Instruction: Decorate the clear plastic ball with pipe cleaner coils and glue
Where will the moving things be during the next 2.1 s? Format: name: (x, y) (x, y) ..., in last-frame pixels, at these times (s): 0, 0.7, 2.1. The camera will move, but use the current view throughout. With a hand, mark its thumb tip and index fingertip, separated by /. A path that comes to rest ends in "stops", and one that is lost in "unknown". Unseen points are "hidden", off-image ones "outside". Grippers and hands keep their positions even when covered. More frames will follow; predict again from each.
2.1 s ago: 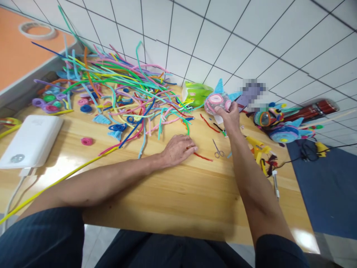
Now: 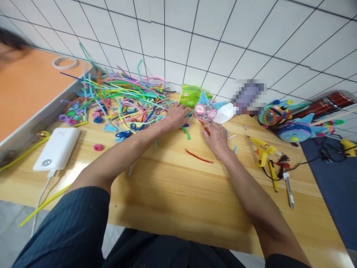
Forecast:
red pipe cleaner: (205, 129) (200, 123) hidden
left hand: (188, 118)/(188, 113) (185, 114)/(185, 112) (185, 108)/(190, 99)
right hand: (204, 130)/(202, 129) (200, 130)/(197, 129) (197, 128)/(194, 124)

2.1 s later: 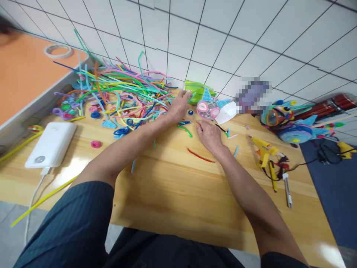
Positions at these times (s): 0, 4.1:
left hand: (187, 105)/(193, 96) (188, 115)/(190, 111)

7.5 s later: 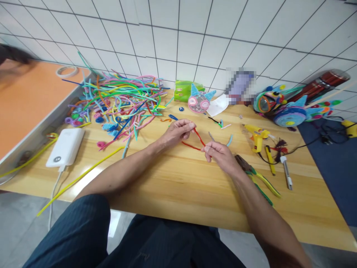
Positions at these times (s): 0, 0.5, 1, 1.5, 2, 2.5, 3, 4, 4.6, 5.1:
red pipe cleaner: (199, 137) (196, 131) (201, 132) (195, 132) (198, 135) (196, 133) (199, 135) (195, 145) (199, 149) (198, 150)
left hand: (197, 124)/(194, 129) (189, 114)/(183, 123) (194, 120)/(188, 126) (204, 132)/(196, 142) (203, 129)/(193, 140) (201, 127)/(195, 138) (193, 119)/(191, 129) (199, 163)/(198, 147) (194, 155)/(199, 149) (194, 160)/(200, 149)
right hand: (203, 147)/(202, 153) (205, 146)/(203, 150) (205, 145)/(203, 142) (205, 147)/(198, 138) (208, 147)/(199, 140) (206, 145)/(205, 140) (209, 143)/(206, 145) (229, 142)/(228, 143) (210, 151)/(209, 149) (201, 151)/(201, 153)

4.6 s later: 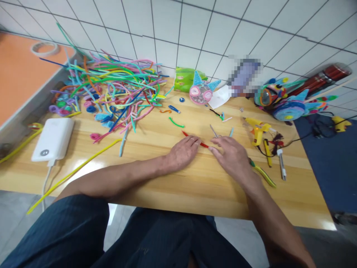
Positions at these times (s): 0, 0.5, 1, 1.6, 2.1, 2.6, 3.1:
pink pipe cleaner: hidden hidden hidden hidden (143, 117) (159, 131) (150, 121)
right hand: (212, 144)/(210, 142) (202, 144)/(201, 146) (200, 145)/(200, 148) (198, 147)/(196, 148) (199, 147)/(196, 147) (169, 142)/(171, 138) (157, 134)/(158, 145)

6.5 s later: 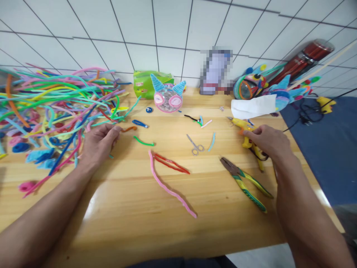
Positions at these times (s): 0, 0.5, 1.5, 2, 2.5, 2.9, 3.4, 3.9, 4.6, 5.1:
yellow glue gun: (245, 128) (252, 125) (243, 132) (244, 131) (262, 127) (250, 132) (245, 133) stops
short orange pipe cleaner piece: hidden hidden (230, 135) (230, 135) (230, 135) (230, 135) (228, 136) (211, 142) hidden hidden
left hand: (119, 128)/(119, 135) (120, 128)/(119, 134) (120, 127)/(120, 135) (120, 127)/(119, 135) (119, 128)/(120, 135) (125, 135)/(126, 138) (126, 139)/(126, 142) (121, 136)/(121, 141) (138, 149)/(143, 149) (116, 143)/(124, 146)
right hand: (244, 132)/(252, 137) (249, 133)/(255, 134) (246, 145)/(259, 143) (241, 140)/(251, 144) (251, 139)/(258, 145) (242, 139)/(251, 145) (238, 144)/(239, 143) (212, 149)/(213, 149) (122, 127)/(125, 130) (129, 145)/(131, 145)

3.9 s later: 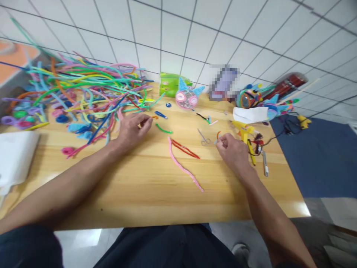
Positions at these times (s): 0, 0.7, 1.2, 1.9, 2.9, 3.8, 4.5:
short orange pipe cleaner piece: (218, 136) hidden hidden (131, 123) stops
long dark blue pipe cleaner: (106, 119) (106, 119) (106, 119) (106, 119) (104, 118) (69, 74) (80, 72)
left hand: (151, 121)/(149, 125) (164, 132)/(165, 134) (155, 122)/(155, 128) (101, 111)/(106, 113) (99, 97)/(97, 91) (81, 71)/(76, 80) (82, 63)/(77, 79)
right hand: (218, 141)/(218, 142) (152, 114)/(153, 117) (160, 127)/(158, 128) (163, 152)/(161, 153) (167, 147)/(165, 148) (166, 151)/(163, 152) (154, 176)/(156, 174)

